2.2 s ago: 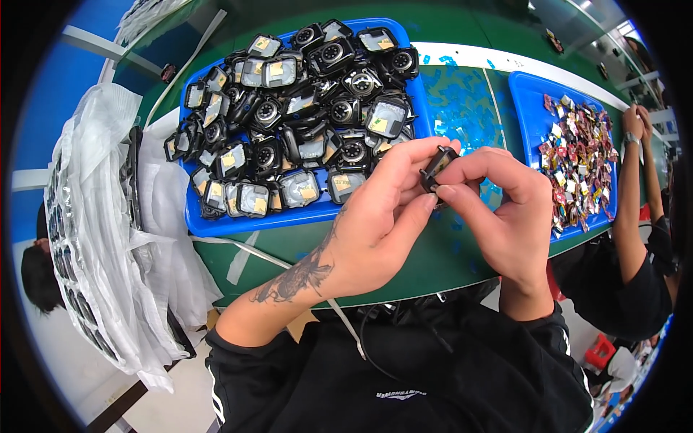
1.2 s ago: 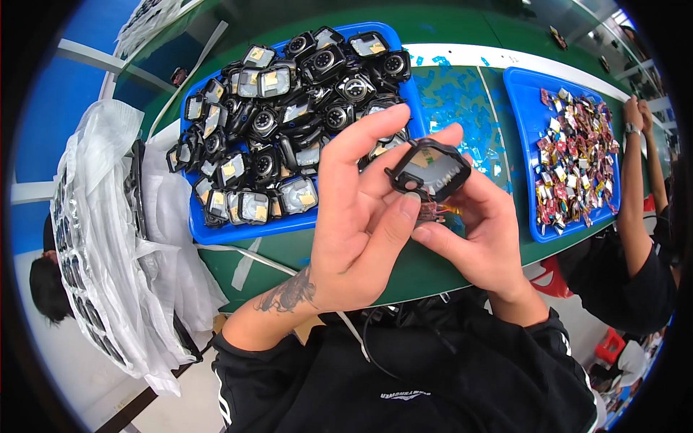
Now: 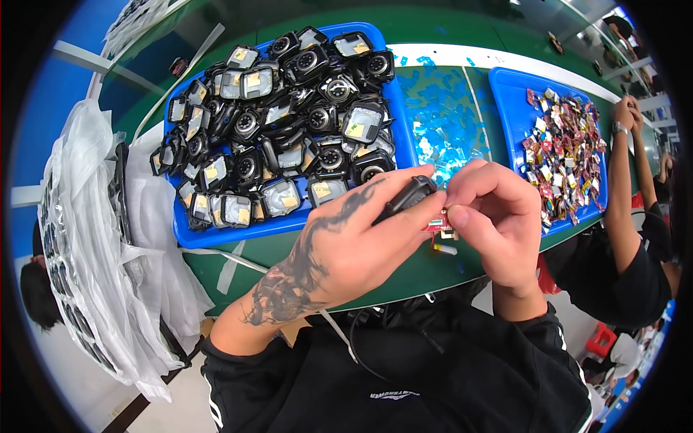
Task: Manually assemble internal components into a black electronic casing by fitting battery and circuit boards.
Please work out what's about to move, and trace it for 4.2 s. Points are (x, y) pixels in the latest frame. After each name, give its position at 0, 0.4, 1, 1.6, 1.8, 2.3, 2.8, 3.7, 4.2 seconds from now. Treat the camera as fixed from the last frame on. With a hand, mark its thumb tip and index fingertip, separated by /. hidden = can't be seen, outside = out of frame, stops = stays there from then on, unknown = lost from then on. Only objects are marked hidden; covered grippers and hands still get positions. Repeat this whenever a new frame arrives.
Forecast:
black watch casing: (409, 196) (417, 198) (397, 177) (404, 185) (404, 183) (437, 89) (463, 8) stops
red circuit board with battery: (441, 227) (420, 203) (425, 191) (412, 187) (411, 183) (422, 94) (458, 4) stops
black watch casing: hidden hidden hidden hidden hidden hidden (308, 121) (400, 208) (385, 178)
left hand: (405, 223)/(436, 193) (418, 233)/(430, 224) (417, 211)/(428, 190) (411, 205)/(396, 142) (414, 207)/(399, 146) (365, 152)/(360, 120) (318, 147)/(319, 130) (404, 219)/(410, 197) (395, 190)/(393, 149)
right hand: (449, 212)/(453, 206) (436, 215)/(444, 194) (444, 197)/(455, 170) (430, 194)/(446, 145) (430, 200)/(440, 149) (450, 101)/(442, 65) (444, 11)/(447, 9) (530, 139)/(533, 127) (543, 138)/(547, 134)

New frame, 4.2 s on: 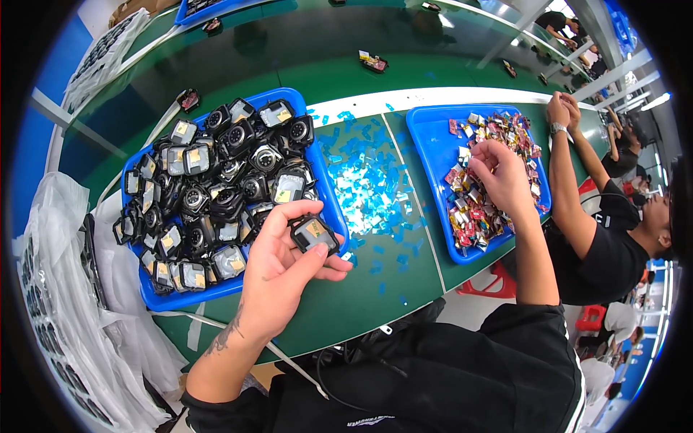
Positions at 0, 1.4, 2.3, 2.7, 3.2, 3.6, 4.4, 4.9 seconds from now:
black watch casing: (314, 236) (306, 252) (304, 228) (298, 232) (310, 241) (299, 223) (310, 240) (321, 250)
red circuit board with battery: (467, 158) (338, 251) (306, 248) (318, 256) (331, 264) (325, 244) (330, 254) (340, 261)
left hand: (324, 246)/(319, 208) (350, 263)/(355, 258) (324, 252)/(319, 192) (326, 251)/(319, 193) (331, 259)/(323, 195) (323, 254)/(342, 223) (322, 258)/(334, 225) (321, 273)/(333, 241)
right hand: (471, 162)/(476, 158) (377, 233)/(362, 213) (347, 238)/(342, 229) (338, 232)/(332, 225) (340, 240)/(347, 214) (357, 234)/(365, 219) (361, 223)/(361, 216) (360, 234)/(364, 229)

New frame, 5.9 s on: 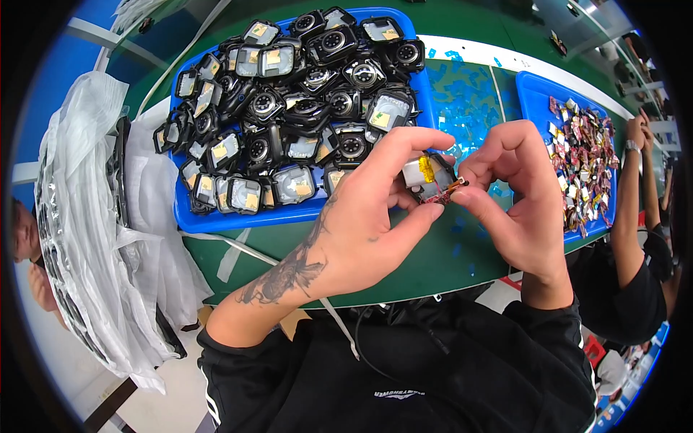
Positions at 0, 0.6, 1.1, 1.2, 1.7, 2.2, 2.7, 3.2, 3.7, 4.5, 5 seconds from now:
black watch casing: (430, 178) (414, 181) (506, 12) (513, 14) (563, 29) stops
red circuit board with battery: (435, 184) (412, 183) (495, 8) (504, 9) (556, 23) stops
black watch casing: hidden hidden hidden hidden (328, 123) (373, 138) (402, 144) (430, 167) (418, 169) (430, 152) (431, 143)
red circuit board with battery: hidden hidden hidden hidden hidden (558, 117) (495, 180) (464, 211) (470, 212) (464, 178) (456, 181)
left hand: (435, 209)/(444, 139) (426, 195)/(431, 140) (296, 132)/(269, 120) (288, 138)/(265, 120) (323, 112)/(315, 91) (384, 142)/(378, 98) (442, 210)/(441, 166) (447, 213)/(456, 200) (455, 223)/(455, 207) (421, 183)/(427, 102) (417, 168)/(409, 89)
right hand: (458, 196)/(486, 153) (445, 191)/(465, 153) (500, 24)/(509, 15) (498, 27)/(511, 21) (560, 103)/(565, 99) (564, 127)/(568, 115) (509, 198)/(515, 160) (490, 195)/(488, 180) (478, 175)/(483, 175) (483, 193)/(475, 159) (471, 180)/(469, 152)

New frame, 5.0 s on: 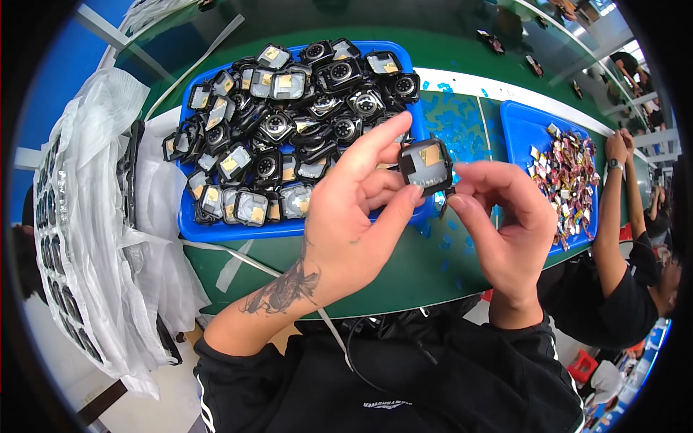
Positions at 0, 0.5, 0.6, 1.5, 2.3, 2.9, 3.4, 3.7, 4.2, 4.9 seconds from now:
black watch casing: (426, 167) (438, 169) (438, 169) (445, 182) (441, 181) (432, 194) (440, 184) (433, 184) (451, 25) (501, 43)
red circuit board with battery: (446, 199) (436, 208) (437, 208) (439, 226) (452, 219) (434, 210) (441, 190) (432, 187) (442, 18) (499, 38)
left hand: (412, 188)/(409, 120) (421, 199)/(426, 148) (422, 199)/(426, 148) (420, 204)/(427, 161) (421, 213)/(452, 193) (427, 222)/(434, 204) (427, 207)/(442, 161) (425, 206)/(416, 149) (263, 130)/(263, 99) (355, 158)/(356, 128)
right hand: (458, 198)/(457, 175) (442, 188)/(449, 180) (442, 187)/(449, 181) (435, 195)/(473, 181) (464, 209)/(462, 202) (446, 216)/(454, 193) (445, 197)/(471, 175) (438, 197)/(459, 165) (454, 32)/(457, 23) (546, 157)/(547, 151)

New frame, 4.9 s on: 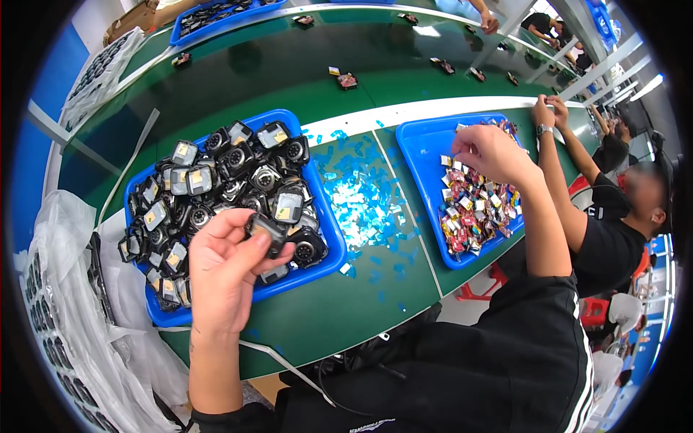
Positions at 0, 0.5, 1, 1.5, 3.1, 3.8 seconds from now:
black watch casing: (266, 234) (275, 235) (272, 251) (296, 253) (314, 252) (326, 225)
red circuit board with battery: hidden hidden hidden (452, 191) (347, 244) (332, 245)
left hand: (260, 235)/(256, 207) (277, 238)/(270, 215) (282, 243)/(276, 219) (303, 244)/(294, 216) (345, 259)/(348, 257) (325, 253)/(303, 194)
right hand: (461, 157)/(460, 152) (453, 203)/(448, 189) (448, 206)/(447, 199) (466, 184)/(465, 180) (377, 233)/(360, 209) (340, 245)/(332, 233)

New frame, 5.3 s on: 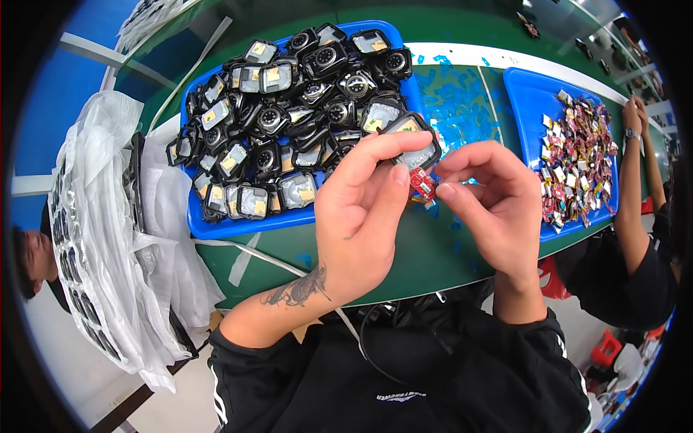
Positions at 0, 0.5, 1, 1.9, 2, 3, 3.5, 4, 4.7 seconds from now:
black watch casing: (414, 142) (426, 161) (431, 167) (433, 32) (434, 12) (480, 4) stops
red circuit board with battery: (422, 186) (452, 198) (442, 166) (432, 17) (435, 1) outside stops
black watch casing: hidden hidden hidden hidden hidden (326, 134) (353, 149) (366, 155) (407, 172)
red circuit board with battery: hidden hidden hidden hidden hidden hidden hidden (550, 174) (460, 206)
left hand: (407, 173)/(418, 130) (408, 189)/(443, 168) (429, 193)/(441, 162) (319, 113)/(312, 91) (307, 106)/(298, 88) (328, 133)/(322, 108) (360, 150)/(354, 117) (368, 150)/(375, 128) (439, 216)/(442, 204)
right hand: (444, 190)/(448, 168) (458, 182)/(456, 179) (445, 181)/(461, 152) (454, 47)/(456, 17) (454, 22)/(459, 1) (564, 150)/(567, 144) (580, 151)/(585, 150) (553, 171)/(560, 166) (470, 208)/(470, 199)

